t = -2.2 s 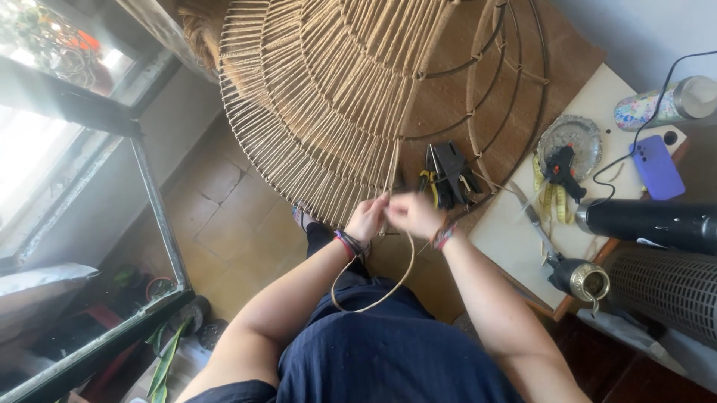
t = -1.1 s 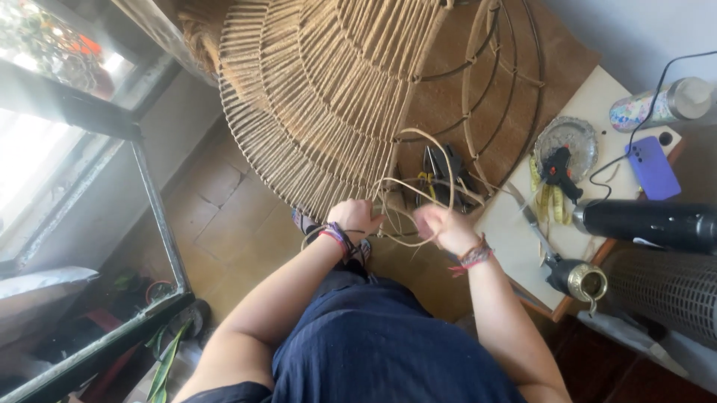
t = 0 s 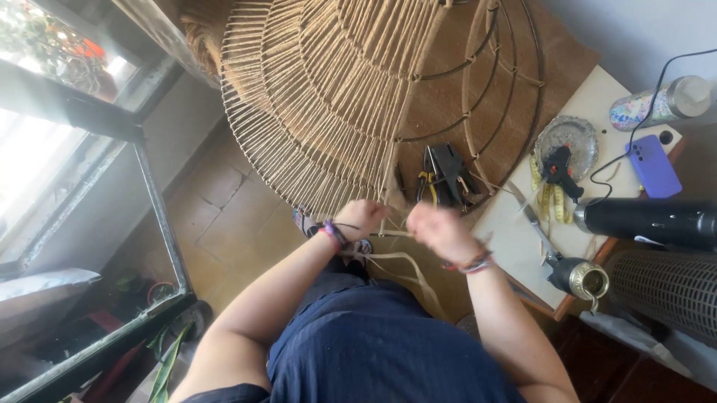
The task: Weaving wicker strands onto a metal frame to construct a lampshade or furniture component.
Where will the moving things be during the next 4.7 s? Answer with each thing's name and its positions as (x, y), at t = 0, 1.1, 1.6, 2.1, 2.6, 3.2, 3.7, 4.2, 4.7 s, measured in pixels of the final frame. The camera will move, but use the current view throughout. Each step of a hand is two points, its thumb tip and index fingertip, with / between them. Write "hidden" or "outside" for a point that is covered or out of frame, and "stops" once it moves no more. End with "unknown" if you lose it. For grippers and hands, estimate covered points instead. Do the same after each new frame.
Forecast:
loose tan wicker strand: (397, 233) (399, 221) (399, 224) (399, 220) (404, 219) (393, 231) (399, 218) (383, 205) (379, 209)
partly woven metal lampshade frame: (383, 90) (383, 90) (383, 90) (383, 90) (383, 90) (383, 90) (383, 90) (383, 107) (384, 105)
left hand: (391, 213)/(381, 219) (391, 206)/(388, 229) (401, 220)/(390, 229) (397, 225)/(378, 230) (389, 228)/(370, 228) (380, 202)/(388, 222) (380, 211)/(373, 212) (369, 213)/(374, 235) (362, 244)/(367, 231)
right hand: (415, 222)/(409, 230) (404, 229)/(405, 227) (409, 203)/(394, 204) (428, 179)/(404, 179) (437, 177)/(413, 167) (408, 232)/(397, 233) (416, 240)/(410, 243) (387, 152)/(412, 154) (383, 155)/(409, 154)

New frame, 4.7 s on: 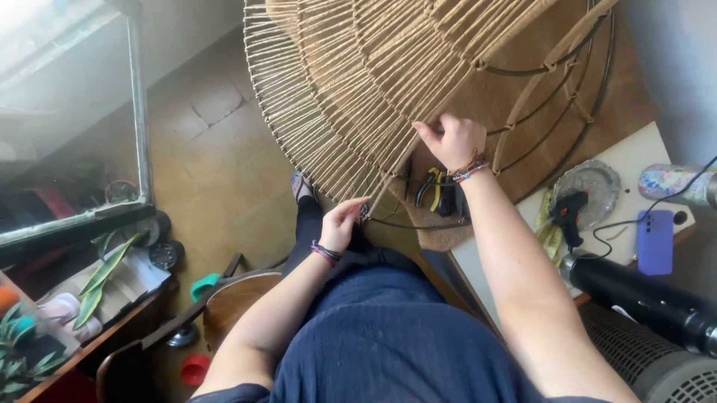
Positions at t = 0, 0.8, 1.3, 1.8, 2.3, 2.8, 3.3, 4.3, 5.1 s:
loose tan wicker strand: (388, 181) (388, 176) (395, 169) (407, 144) (400, 175) (377, 223) (353, 258) (355, 249) (374, 261)
partly woven metal lampshade frame: (436, 69) (434, 62) (431, 63) (427, 72) (418, 98) stops
left hand: (356, 212)/(367, 200) (378, 190)/(387, 171) (383, 193)/(388, 175) (396, 157)/(395, 157) (388, 199)/(385, 213) (354, 248)/(349, 258) (356, 228)/(366, 232) (355, 240)/(363, 249) (359, 248)/(350, 239)
right hand: (415, 125)/(441, 133) (401, 159)/(398, 169) (416, 136)/(415, 134) (415, 120)/(413, 121) (408, 166)/(410, 161) (422, 202)/(414, 205) (360, 273)/(359, 277) (352, 273)/(347, 275) (412, 265)/(404, 247)

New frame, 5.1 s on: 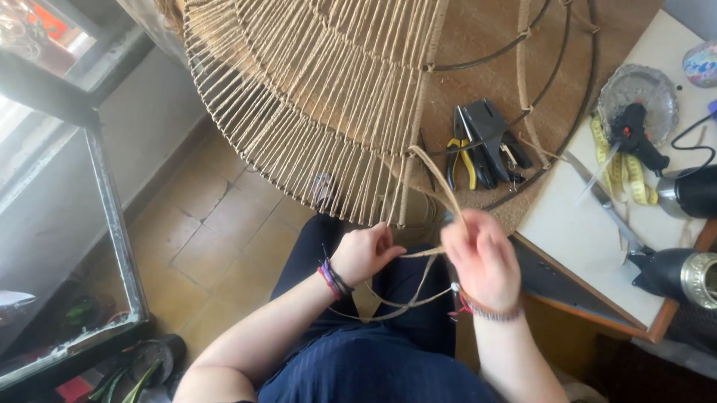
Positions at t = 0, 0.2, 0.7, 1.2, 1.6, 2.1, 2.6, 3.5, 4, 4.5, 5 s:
loose tan wicker strand: (428, 253) (405, 271) (397, 276) (405, 238) (400, 226) (394, 242) (404, 239) (405, 249) (403, 271) (393, 257) (399, 257)
left hand: (401, 252)/(386, 247) (393, 238)/(408, 250) (394, 236)/(407, 255) (392, 239)/(407, 239) (396, 241)/(396, 255) (393, 245)/(398, 256) (403, 257)/(394, 262) (404, 257)/(394, 258) (402, 251)/(390, 255) (385, 237)/(410, 247) (402, 240)/(409, 253)
right hand: (480, 228)/(458, 211) (415, 284)/(415, 292) (412, 290)/(416, 300) (407, 259)/(403, 268) (406, 200)/(393, 213) (396, 264)/(397, 270) (416, 246)/(400, 240) (423, 232)/(401, 221) (455, 218)/(433, 190) (408, 277)/(404, 287) (412, 280)/(407, 289)

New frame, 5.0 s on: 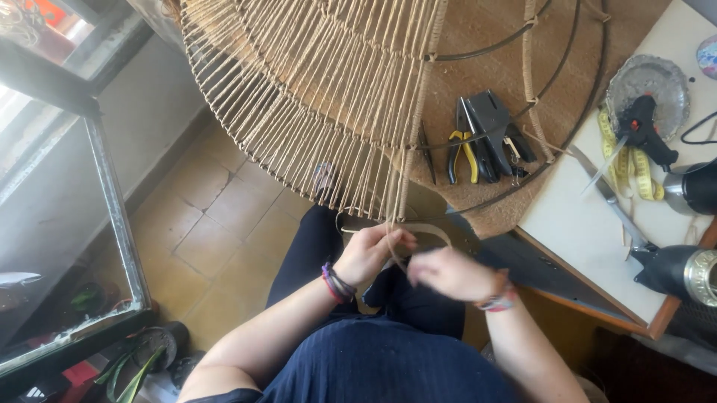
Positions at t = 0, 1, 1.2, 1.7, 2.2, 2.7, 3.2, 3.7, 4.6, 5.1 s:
loose tan wicker strand: (403, 249) (414, 236) (395, 267) (402, 242) (404, 207) (424, 245) (411, 266) (421, 259) (417, 246) (407, 274)
left hand: (406, 231)/(413, 244) (395, 230)/(410, 238) (386, 224)/(404, 228) (381, 228)/(380, 246) (403, 198)/(399, 189) (380, 231)/(412, 242) (397, 237)/(401, 274) (412, 267)/(392, 269) (401, 254)/(384, 245) (401, 245)/(404, 276)
right hand: (416, 271)/(411, 280) (443, 164)/(414, 167) (413, 256)/(404, 262) (422, 242)/(407, 236) (396, 219)/(400, 214) (409, 290)/(404, 295) (423, 279)/(430, 279) (411, 292)/(413, 251) (437, 270)/(412, 278) (431, 286)/(428, 291)

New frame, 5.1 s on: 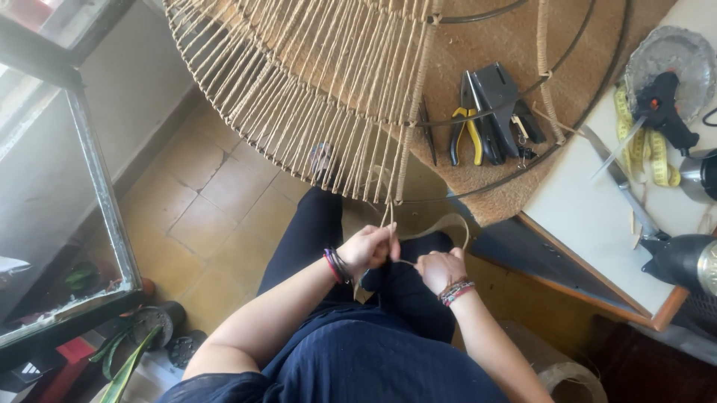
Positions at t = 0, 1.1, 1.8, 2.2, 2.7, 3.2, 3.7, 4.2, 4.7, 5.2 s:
loose tan wicker strand: (401, 255) (399, 221) (399, 221) (398, 229) (409, 223) (395, 240) (400, 247) (390, 226) (412, 232) (389, 225)
yellow and black pliers: (464, 124) (456, 113) (463, 86) (473, 80) stops
black plier stapler: (499, 102) (494, 83) (503, 61) (505, 63) (499, 57) stops
thin dark metal tweezers: (428, 133) (428, 133) (432, 128) (441, 108) (447, 112) stops
left hand: (394, 224)/(397, 256) (388, 215)/(397, 229) (392, 225)/(402, 240) (391, 227)/(401, 245) (395, 241)/(384, 229) (401, 237)/(400, 242) (394, 230)/(386, 261) (397, 238)/(387, 256) (401, 247)/(380, 242) (399, 238)/(381, 240)
right hand: (426, 268)/(422, 273) (444, 150)/(480, 110) (433, 170)/(429, 149) (451, 124)/(453, 113) (432, 237)/(406, 247) (405, 260)/(401, 260) (415, 260)/(411, 255) (399, 229)/(392, 216) (435, 236)/(410, 218) (411, 240)/(402, 211)

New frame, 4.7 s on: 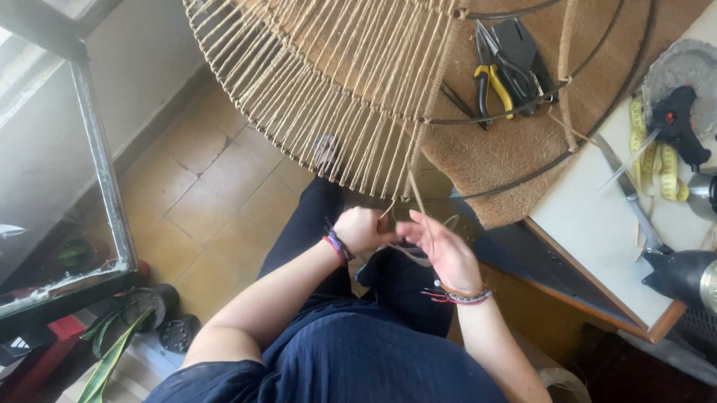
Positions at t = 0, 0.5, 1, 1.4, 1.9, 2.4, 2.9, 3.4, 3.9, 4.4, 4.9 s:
loose tan wicker strand: (412, 224) (390, 214) (399, 211) (383, 232) (385, 222) (400, 174) (416, 130) (414, 97) (422, 70) (460, 79) (430, 204)
partly woven metal lampshade frame: (414, 28) (414, 28) (414, 28) (414, 28) (414, 28) (419, 23) (411, 1) (406, 1) outside (403, 8) (407, 21)
left hand: (399, 239)/(378, 232) (399, 229)/(380, 230) (394, 221)/(385, 223) (390, 223)/(401, 210) (402, 172)/(393, 186) (400, 130)/(392, 138) (416, 136)/(415, 132) (405, 90)/(402, 88) (425, 77)/(405, 77) (445, 111)/(434, 113) (405, 248)/(400, 248)
right hand: (437, 229)/(411, 209) (412, 230)/(405, 201) (401, 223)/(402, 215) (428, 257)/(426, 252) (394, 250)/(399, 245) (412, 155)/(406, 157) (422, 64)/(419, 70) (422, 48)/(420, 56) (421, 45)/(419, 66) (426, 77)/(423, 69) (487, 176)/(435, 164)

